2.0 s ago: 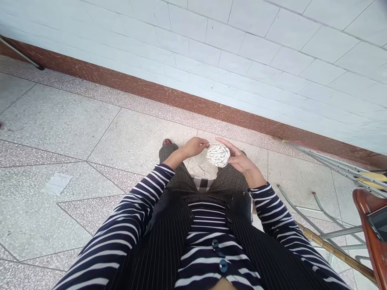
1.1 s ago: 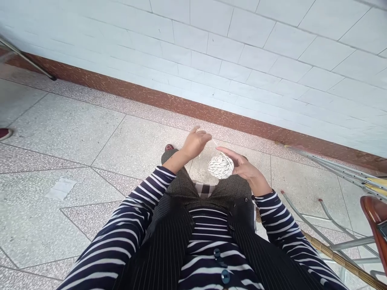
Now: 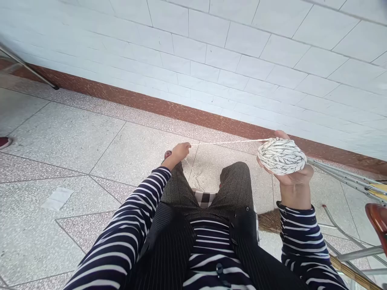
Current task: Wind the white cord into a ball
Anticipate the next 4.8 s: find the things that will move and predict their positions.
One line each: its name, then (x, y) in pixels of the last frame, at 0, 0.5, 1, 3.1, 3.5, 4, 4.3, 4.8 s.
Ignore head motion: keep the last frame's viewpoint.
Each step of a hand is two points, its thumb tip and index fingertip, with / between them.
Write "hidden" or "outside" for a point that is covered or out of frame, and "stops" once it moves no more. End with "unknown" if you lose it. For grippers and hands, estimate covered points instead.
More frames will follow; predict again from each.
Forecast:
ball of white cord: (282, 156) (233, 151) (244, 141) hidden (240, 146) (239, 149) (229, 158) (231, 166)
left hand: (189, 149)/(191, 150) (230, 152)/(230, 157) (213, 171)/(210, 179) (196, 138)/(197, 141) (237, 155)/(238, 152) (223, 169)/(217, 175) (222, 160)/(218, 167) (217, 154)/(217, 158)
right hand: (294, 159)/(272, 130) (240, 155)/(233, 138) (243, 146)/(246, 134) unknown

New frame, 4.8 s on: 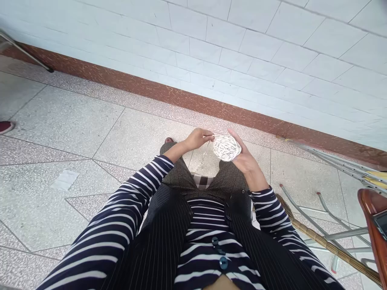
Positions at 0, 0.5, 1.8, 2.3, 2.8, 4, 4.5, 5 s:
ball of white cord: (227, 147) (234, 139) (245, 147) (246, 136) (286, 138) (229, 135) (225, 143) (221, 151)
left hand: (214, 138)/(214, 142) (216, 154)/(213, 160) (206, 141)/(206, 144) (220, 150)/(221, 158) (183, 125)/(185, 132) (216, 157)/(208, 163) (220, 144)/(213, 149) (218, 137)/(214, 143)
right hand: (230, 157)/(228, 135) (228, 145)/(237, 135) (247, 152)/(243, 140) (248, 144)/(245, 127) (302, 142)/(281, 124) (226, 140)/(233, 130) (221, 149)/(225, 138) (224, 161)/(224, 146)

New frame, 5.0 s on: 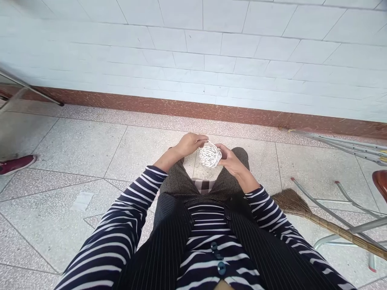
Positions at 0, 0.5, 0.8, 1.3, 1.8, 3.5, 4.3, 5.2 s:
ball of white cord: (210, 155) (220, 141) (227, 133) (207, 158) (219, 144) (219, 147) (220, 143) (213, 140)
left hand: (206, 141)/(204, 147) (202, 145)/(201, 150) (206, 155)/(203, 162) (205, 146)/(204, 152) (208, 149)/(208, 149) (209, 155)/(205, 163) (209, 159)/(211, 157) (216, 149)/(215, 153)
right hand: (213, 164)/(213, 149) (222, 148)/(220, 127) (222, 141)/(229, 126) (210, 165)/(208, 151) (222, 154)/(220, 135) (217, 156)/(218, 143) (221, 151)/(221, 135) (214, 150)/(213, 129)

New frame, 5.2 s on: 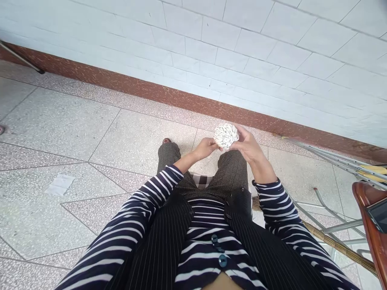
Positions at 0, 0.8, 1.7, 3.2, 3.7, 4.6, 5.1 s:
ball of white cord: (226, 135) (337, 85) (233, 120) (227, 146) (235, 142) (272, 123) (344, 111)
right hand: (227, 145)/(227, 125) (321, 105)/(325, 77) (233, 133)/(234, 111) (224, 151)/(228, 141) (238, 150)/(233, 134) (278, 126)/(265, 116) (355, 118)/(356, 103)

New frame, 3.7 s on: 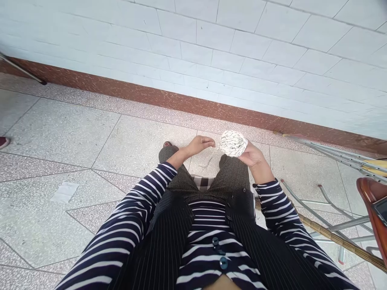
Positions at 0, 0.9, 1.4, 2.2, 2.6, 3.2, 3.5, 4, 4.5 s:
ball of white cord: (233, 143) (268, 123) (340, 108) (257, 111) (276, 108) (234, 127) (238, 124) (217, 150) (234, 128)
left hand: (216, 145)/(215, 148) (205, 143)/(204, 148) (184, 139)/(184, 142) (223, 143)/(225, 146) (202, 150)/(203, 149) (226, 139)/(225, 147) (226, 158)/(218, 165) (214, 137)/(214, 142) (220, 158)/(214, 165)
right hand: (237, 151)/(231, 135) (274, 126)/(262, 116) (351, 114)/(351, 99) (259, 119)/(259, 97) (273, 119)/(275, 100) (233, 135)/(235, 117) (232, 132)/(241, 120) (219, 157)/(219, 143) (229, 133)/(238, 126)

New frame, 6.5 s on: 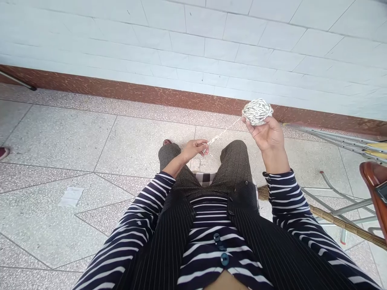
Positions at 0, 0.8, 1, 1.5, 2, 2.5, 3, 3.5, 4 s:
ball of white cord: (258, 112) (268, 102) (242, 110) (245, 107) (230, 122) (227, 136) (227, 133) (232, 128) (222, 152)
left hand: (210, 146)/(210, 145) (199, 146)/(201, 141) (217, 146)/(219, 138) (221, 145)/(221, 149) (226, 136)/(226, 129) (220, 144)/(217, 150) (212, 136)/(211, 142) (218, 145)/(214, 152) (218, 145)/(219, 142)
right hand: (260, 117)/(259, 106) (273, 110)/(270, 91) (246, 115)/(247, 98) (250, 112)/(247, 97) (233, 129)/(237, 108) (224, 141)/(228, 129) (231, 139)/(227, 126) (228, 136)/(235, 122) (229, 158)/(221, 143)

